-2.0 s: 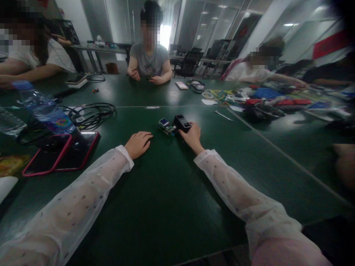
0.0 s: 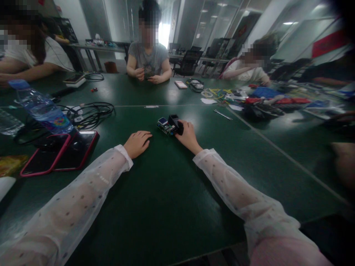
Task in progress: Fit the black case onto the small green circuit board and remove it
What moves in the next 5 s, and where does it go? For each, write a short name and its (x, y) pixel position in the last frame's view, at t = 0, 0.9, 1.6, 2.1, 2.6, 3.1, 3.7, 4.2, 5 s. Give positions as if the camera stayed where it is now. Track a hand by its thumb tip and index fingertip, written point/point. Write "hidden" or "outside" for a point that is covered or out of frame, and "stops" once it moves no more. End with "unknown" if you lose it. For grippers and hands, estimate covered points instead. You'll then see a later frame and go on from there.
black plastic case: (176, 124) (178, 116) (167, 127) (163, 131) (165, 131) (162, 137) (161, 138) (161, 138) (166, 131)
left hand: (149, 141)/(152, 136) (149, 141)/(152, 136) (150, 141)/(153, 136) (149, 141)/(153, 136) (149, 141)/(151, 134) (154, 146)/(153, 132) (155, 148)/(153, 136) (153, 139)/(151, 131) (153, 140)/(151, 130)
right hand: (176, 133)/(178, 121) (181, 126)/(184, 114) (172, 130)/(173, 121) (168, 138)/(166, 128) (169, 138)/(168, 127) (171, 145)/(165, 131) (171, 144)/(165, 130) (169, 135)/(166, 132) (172, 128)/(173, 129)

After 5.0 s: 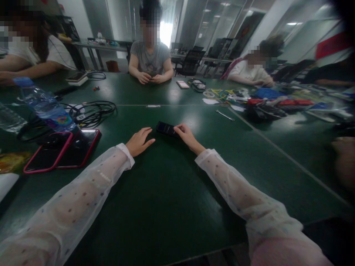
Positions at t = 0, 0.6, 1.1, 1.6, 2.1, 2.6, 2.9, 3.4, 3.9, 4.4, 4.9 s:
black plastic case: (168, 130) (172, 126) (173, 126) (173, 126) (174, 125) (190, 115) (188, 122) (188, 122) (188, 117) (182, 119) (176, 124)
right hand: (174, 127)/(175, 129) (178, 125)/(179, 127) (175, 128)/(179, 121) (173, 131)/(177, 123) (174, 131)/(178, 122) (188, 122)/(196, 113) (188, 125)/(193, 120) (187, 126)/(193, 120) (188, 123)/(195, 113) (183, 125)/(188, 115) (176, 130)/(180, 119)

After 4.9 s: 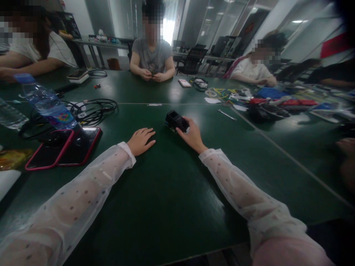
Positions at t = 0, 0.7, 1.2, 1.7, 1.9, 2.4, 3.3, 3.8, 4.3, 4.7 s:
black plastic case: (177, 123) (173, 126) stops
right hand: (178, 129)/(182, 118) (175, 131)/(176, 123) (176, 135)/(176, 124) (176, 133)/(175, 123) (175, 134)/(177, 123) (176, 132)/(179, 125) (177, 129)/(179, 125) (178, 127)/(181, 126) (180, 125)/(181, 125) (174, 133)/(176, 122)

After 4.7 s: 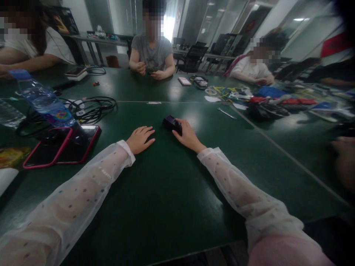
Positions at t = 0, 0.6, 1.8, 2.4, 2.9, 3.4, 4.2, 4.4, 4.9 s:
black plastic case: (173, 125) (175, 122) (190, 117) (176, 120) (172, 125) (172, 127) (173, 127) stops
right hand: (173, 131)/(175, 120) (177, 129)/(178, 117) (190, 122)/(194, 115) (177, 127)/(179, 118) (175, 127)/(175, 123) (173, 133)/(173, 123) (174, 132)/(175, 123) (175, 133)/(176, 123) (177, 131)/(178, 122)

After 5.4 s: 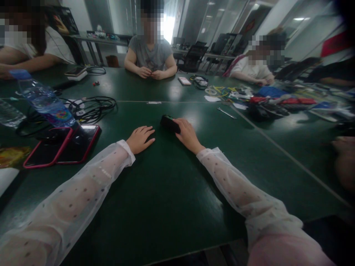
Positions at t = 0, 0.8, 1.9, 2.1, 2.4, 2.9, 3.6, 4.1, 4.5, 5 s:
black plastic case: (171, 125) (172, 125) (171, 126) (169, 126) (179, 118) (186, 119) (183, 121) (184, 121) (180, 116) (174, 120)
right hand: (177, 132)/(172, 120) (176, 127)/(177, 123) (172, 133)/(173, 120) (170, 135)/(172, 120) (178, 127)/(184, 112) (185, 124)/(191, 115) (183, 127)/(188, 117) (183, 127)/(188, 117) (181, 125)/(186, 114) (176, 128)/(180, 117)

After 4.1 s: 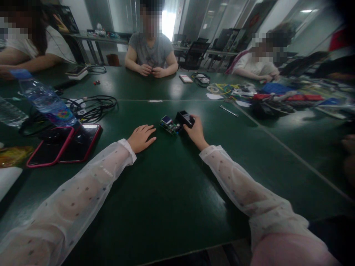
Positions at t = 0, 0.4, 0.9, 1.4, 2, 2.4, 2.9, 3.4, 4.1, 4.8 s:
black plastic case: (185, 119) (182, 114) (176, 119) (172, 124) (170, 125) stops
right hand: (185, 125)/(189, 115) (182, 123)/(188, 112) (177, 126)/(181, 116) (174, 131)/(177, 121) (170, 134)/(175, 125) (170, 134)/(172, 122) (171, 133)/(173, 121) stops

